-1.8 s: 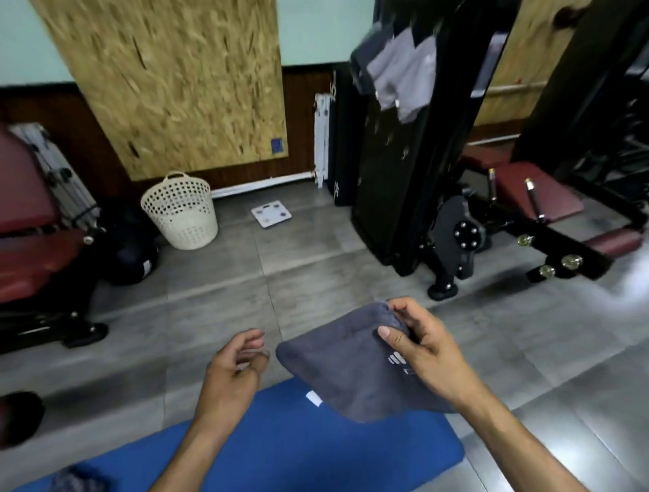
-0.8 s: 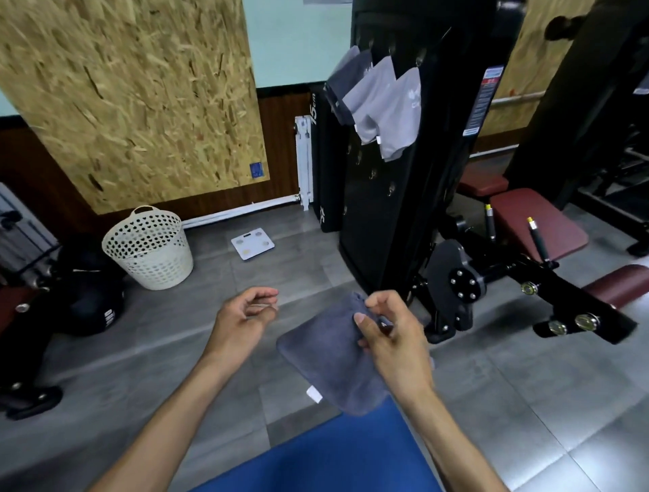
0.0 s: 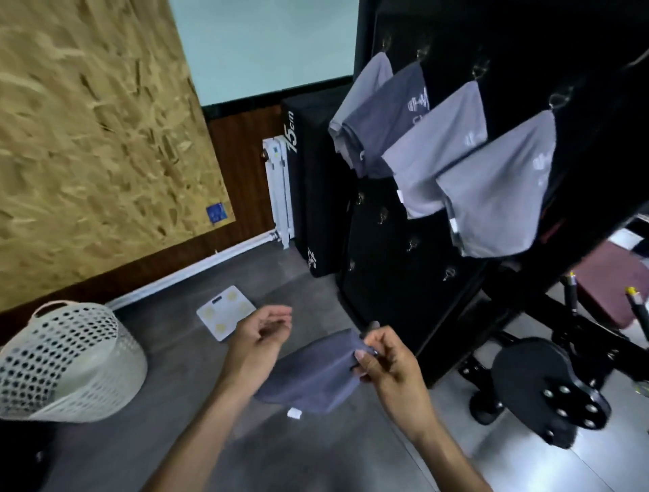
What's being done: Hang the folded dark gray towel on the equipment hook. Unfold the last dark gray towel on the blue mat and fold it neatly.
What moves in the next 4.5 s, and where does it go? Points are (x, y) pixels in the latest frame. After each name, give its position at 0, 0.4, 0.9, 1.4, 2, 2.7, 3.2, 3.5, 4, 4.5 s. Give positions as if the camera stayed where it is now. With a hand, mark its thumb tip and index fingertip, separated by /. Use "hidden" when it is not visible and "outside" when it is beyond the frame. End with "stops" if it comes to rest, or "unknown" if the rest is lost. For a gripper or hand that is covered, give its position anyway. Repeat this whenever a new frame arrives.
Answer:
dark gray towel with white logo: (316, 373) (318, 265) (333, 218) (350, 210) (341, 203) (327, 306) (327, 306) (327, 306) (327, 306) (324, 299)
left hand: (288, 324)/(293, 312) (316, 247)/(323, 227) (330, 219)/(329, 217) (347, 200)/(351, 197) (334, 210)/(336, 205) (330, 285)/(342, 278) (289, 314)/(299, 305) (274, 286)/(282, 277) (280, 280)/(284, 277) (291, 304)/(292, 298)
right hand: (360, 354)/(367, 356) (339, 249)/(341, 252) (341, 219)/(340, 212) (360, 202)/(360, 197) (352, 224)/(357, 219) (299, 343)/(313, 341) (290, 364)/(298, 358) (290, 318)/(293, 312) (302, 293)/(300, 288) (315, 310)/(315, 308)

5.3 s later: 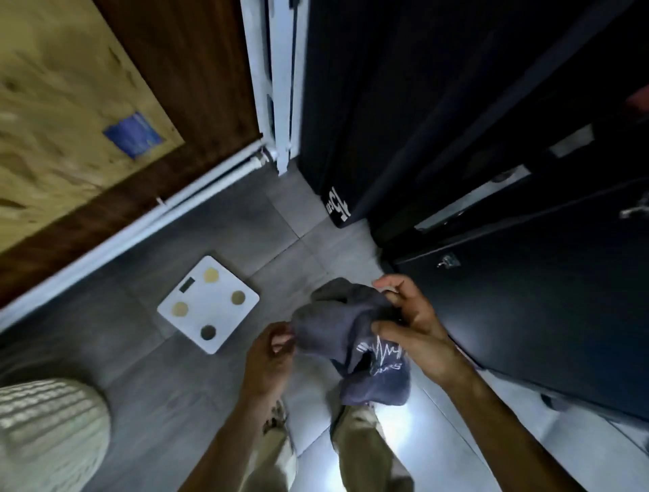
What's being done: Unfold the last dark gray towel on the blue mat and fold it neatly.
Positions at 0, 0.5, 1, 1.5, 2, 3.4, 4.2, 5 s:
dark gray towel with white logo: (355, 337) (389, 358) (482, 442) (490, 436) (415, 423) outside outside outside
left hand: (297, 344)/(297, 331) outside/(335, 452) outside outside outside unknown
right hand: (376, 334)/(373, 294) outside unknown

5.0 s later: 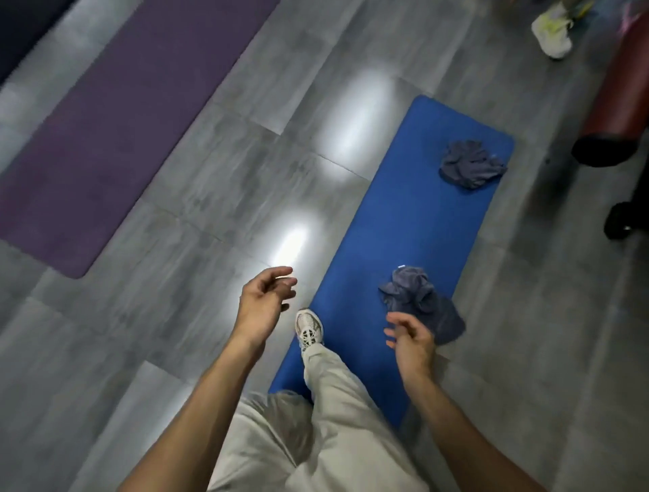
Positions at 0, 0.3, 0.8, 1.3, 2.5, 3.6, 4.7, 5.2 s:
dark gray towel with white logo: (421, 302) (421, 302) (421, 302) (421, 302) (421, 302) (378, 304) (372, 296) (348, 324)
left hand: (288, 286)/(295, 272) (263, 224)/(275, 214) (303, 201)/(322, 200) (413, 198)/(432, 208) (390, 265)/(395, 269) (359, 285)/(380, 297) (343, 284)/(345, 287) (359, 286)/(369, 300)
right hand: (398, 330)/(388, 321) (368, 309)/(355, 298) (356, 362)/(354, 345) (429, 319)/(436, 308) (367, 284)/(371, 284) (367, 316)/(361, 310) (348, 295)/(348, 295) (327, 347)/(331, 355)

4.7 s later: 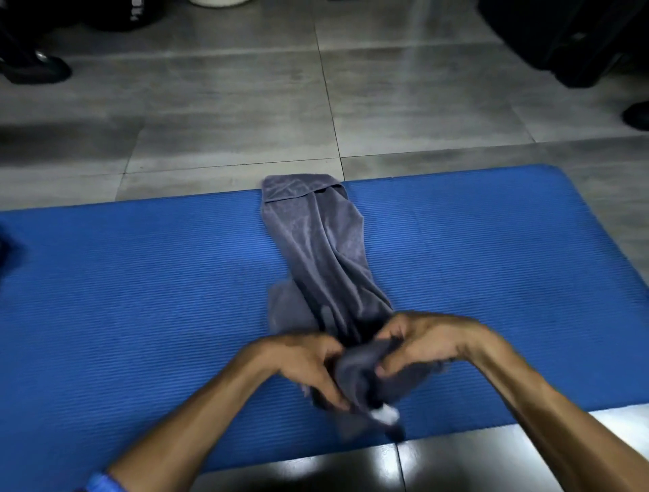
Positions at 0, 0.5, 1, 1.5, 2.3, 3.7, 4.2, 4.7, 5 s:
dark gray towel with white logo: (335, 299) (411, 325) (416, 316) (413, 318) (390, 262) (331, 92) (329, 270) (324, 300) (309, 303)
left hand: (350, 404)/(347, 388) (316, 352)/(331, 312) (327, 330)/(331, 330) (335, 342)/(343, 316) (286, 189)/(256, 198) (78, 109)/(69, 98) (200, 362)/(196, 362) (289, 364)/(281, 358) (346, 400)/(362, 360)
right hand: (373, 369)/(374, 369) (496, 339)/(499, 321) (363, 357)/(368, 333) (405, 437)/(406, 405) (498, 201)/(508, 196) (545, 74)/(536, 77) (498, 342)/(491, 339) (530, 339)/(525, 323) (533, 321)/(547, 325)

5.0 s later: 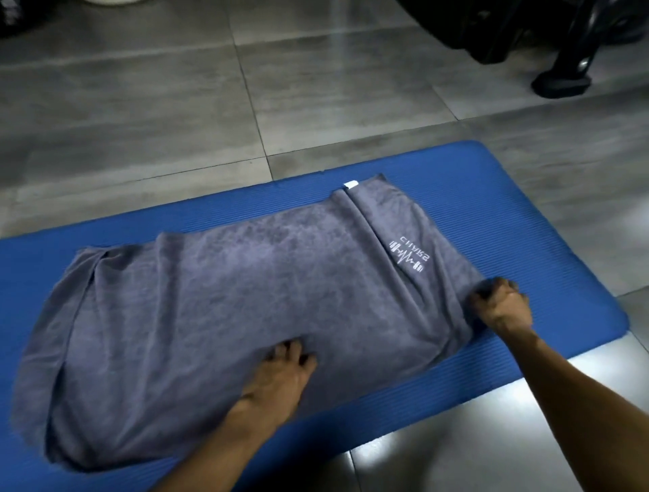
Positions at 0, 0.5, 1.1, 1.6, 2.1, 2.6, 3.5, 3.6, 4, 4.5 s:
dark gray towel with white logo: (253, 314) (278, 315) (292, 309) (284, 319) (284, 319) (230, 330) (172, 362) (163, 365) (195, 333) (315, 306)
left hand: (289, 417)/(304, 369) (319, 377)/(340, 308) (317, 377)/(339, 304) (312, 378)/(335, 308) (89, 404)/(74, 390) (42, 419)/(13, 435) outside/(37, 465) outside/(28, 464) (29, 465)/(7, 451) (258, 377)/(247, 337)
right hand: (468, 294)/(482, 295) (504, 297)/(519, 291) (419, 194)/(439, 190) (409, 312)/(411, 289) (144, 296)/(136, 282) (66, 281)/(63, 277) (62, 291)/(53, 277) (53, 307)/(39, 298) outside/(27, 310) (243, 251)/(237, 254)

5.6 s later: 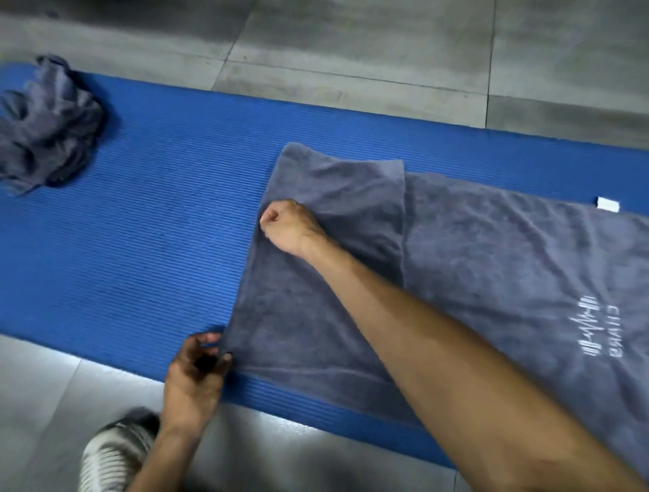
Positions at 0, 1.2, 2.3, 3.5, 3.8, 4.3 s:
dark gray towel with white logo: (436, 299) (444, 306) (493, 318) (386, 301) stops
left hand: (235, 361)/(224, 344) (366, 381)/(365, 362) (312, 372)/(307, 351) (467, 465)/(463, 414) (455, 442)/(461, 418) (464, 434)/(463, 424)
right hand: (265, 222)/(267, 235) (366, 181)/(368, 176) (345, 221)/(353, 222) (470, 407)/(465, 399) (524, 428)/(553, 411) (517, 282)/(526, 269)

